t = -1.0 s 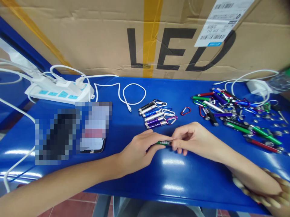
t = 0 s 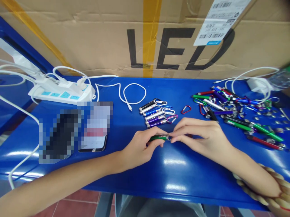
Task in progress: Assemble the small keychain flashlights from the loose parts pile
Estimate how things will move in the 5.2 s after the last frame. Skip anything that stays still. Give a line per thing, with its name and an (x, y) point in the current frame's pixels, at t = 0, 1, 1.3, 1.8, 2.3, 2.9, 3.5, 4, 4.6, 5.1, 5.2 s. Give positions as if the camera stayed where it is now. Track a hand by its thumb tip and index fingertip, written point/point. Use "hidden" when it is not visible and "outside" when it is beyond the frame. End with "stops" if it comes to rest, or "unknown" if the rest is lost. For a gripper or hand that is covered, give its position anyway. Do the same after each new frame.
green flashlight body: (157, 138) (159, 139) (158, 137) (157, 136) (157, 135) (157, 134) (157, 133) (157, 134) (159, 138) (160, 142) (159, 143)
small silver end cap: (169, 138) (171, 139) (170, 136) (167, 136) (168, 134) (168, 130) (169, 131) (169, 135) (170, 137) (171, 144) (170, 145)
left hand: (163, 138)/(171, 139) (165, 141)/(177, 135) (164, 139)/(172, 136) (162, 136)/(169, 136) (162, 135)/(167, 139) (162, 134)/(166, 141) (162, 133)/(167, 135) (163, 134)/(170, 132) (165, 139)/(166, 138) (165, 144)/(166, 148) (164, 145)/(165, 149)
right hand: (174, 136)/(171, 140) (169, 139)/(174, 142) (168, 137)/(173, 135) (174, 137)/(169, 137) (173, 136)/(168, 132) (172, 134)/(166, 127) (174, 134)/(167, 130) (173, 136)/(171, 138) (170, 138)/(172, 138) (169, 143)/(172, 150) (169, 144)/(171, 152)

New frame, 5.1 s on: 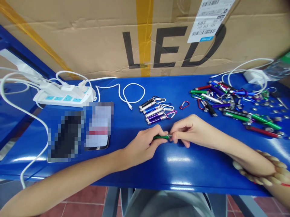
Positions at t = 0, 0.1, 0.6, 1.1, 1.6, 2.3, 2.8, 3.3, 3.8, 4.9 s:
green flashlight body: (160, 137) (160, 138) (159, 140) (159, 137) (156, 131) (159, 136) (158, 136) (156, 135) (158, 133) (156, 131)
small silver end cap: (170, 137) (169, 139) (168, 140) (169, 137) (166, 128) (169, 134) (168, 136) (166, 133) (168, 132) (166, 128)
left hand: (165, 138)/(166, 142) (164, 139)/(165, 143) (163, 139)/(166, 144) (164, 138)/(177, 133) (161, 130)/(169, 127) (164, 136)/(170, 136) (162, 136)/(167, 140) (161, 133)/(166, 137) (164, 134)/(171, 129) (160, 130)/(169, 130)
right hand: (169, 136)/(172, 143) (169, 138)/(171, 146) (165, 140)/(173, 152) (164, 134)/(175, 149) (166, 131)/(170, 131) (167, 133)/(170, 135) (165, 138)/(170, 137) (164, 138)/(170, 137) (165, 137)/(172, 136) (167, 131)/(165, 129)

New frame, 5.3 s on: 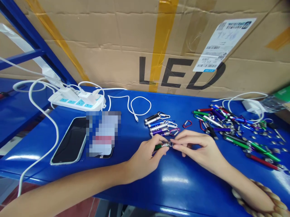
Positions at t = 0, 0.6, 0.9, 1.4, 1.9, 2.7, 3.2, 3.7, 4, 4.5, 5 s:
green flashlight body: (160, 146) (156, 150) (156, 152) (158, 151) (163, 148) (165, 146) (161, 145) (158, 149) (157, 152) (156, 164) (157, 151)
small silver end cap: (171, 144) (166, 149) (166, 153) (169, 152) (173, 147) (174, 146) (170, 143) (168, 149) (167, 152) (165, 172) (167, 150)
left hand: (167, 147)/(169, 146) (166, 151)/(166, 155) (166, 152)/(168, 156) (167, 152)/(173, 151) (168, 148)/(175, 146) (165, 147)/(172, 146) (166, 147)/(171, 144) (165, 149)/(165, 153) (165, 152)/(167, 156) (161, 153)/(178, 153) (167, 148)/(173, 148)
right hand: (173, 147)/(170, 145) (171, 151)/(178, 156) (171, 159)/(179, 159) (173, 158)/(179, 158) (171, 151)/(180, 154) (173, 147)/(171, 148) (172, 146)/(170, 146) (170, 150)/(173, 152) (168, 155)/(172, 154) (167, 170)/(173, 172) (169, 148)/(175, 151)

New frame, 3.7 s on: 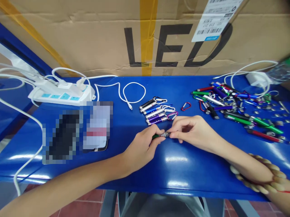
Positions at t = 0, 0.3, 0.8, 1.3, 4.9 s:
green flashlight body: (158, 136) (157, 139) (156, 150) (157, 137) (151, 132)
small silver end cap: (167, 134) (167, 137) (166, 155) (167, 134) (164, 125)
left hand: (162, 136)/(162, 140) (163, 138)/(164, 142) (158, 140)/(176, 138) (164, 135)/(171, 134) unknown
right hand: (167, 136)/(171, 138) (166, 141)/(169, 139) (165, 157)/(171, 158) (166, 134)/(173, 136) unknown

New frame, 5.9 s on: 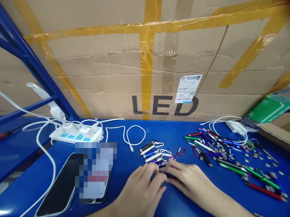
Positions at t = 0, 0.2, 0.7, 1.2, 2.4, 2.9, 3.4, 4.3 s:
green flashlight body: (154, 182) (155, 183) (152, 178) (152, 182) (156, 198) (153, 194) (156, 188) (155, 185)
small silver end cap: (164, 170) (164, 170) (164, 170) (164, 170) (164, 170) (168, 173) (171, 170) (174, 177)
left hand: (162, 184)/(163, 178) (157, 186)/(158, 179) (149, 175)/(155, 175) (152, 179)/(156, 180) (159, 191)/(161, 190) (160, 189)/(160, 190) (158, 184)/(159, 184) (154, 178)/(156, 177)
right hand: (167, 175)/(160, 173) (166, 171)/(162, 169) (162, 175)/(158, 175) (162, 174)/(160, 175) (166, 176)/(163, 169) (167, 174)/(163, 171) (168, 172)/(170, 174) (164, 181)/(163, 176)

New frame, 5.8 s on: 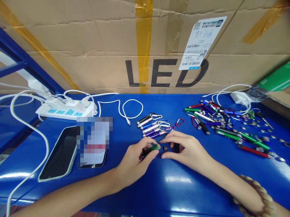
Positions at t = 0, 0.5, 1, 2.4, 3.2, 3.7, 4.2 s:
green flashlight body: (151, 150) (147, 148) (151, 151) (153, 153) (154, 157) (155, 155) (152, 150)
small silver end cap: (165, 148) (164, 145) (166, 139) (162, 151) (164, 158) (163, 155) (161, 150)
left hand: (157, 149)/(158, 148) (154, 146)/(155, 145) (157, 152)/(158, 149) (156, 155)/(159, 153) (157, 158)/(161, 160) (158, 156)/(163, 156) (154, 149)/(162, 148)
right hand: (162, 153)/(160, 144) (164, 148)/(163, 146) (161, 142)/(158, 136) (161, 151)/(159, 145) (161, 158)/(164, 167) (159, 157)/(167, 170) (157, 153)/(163, 159)

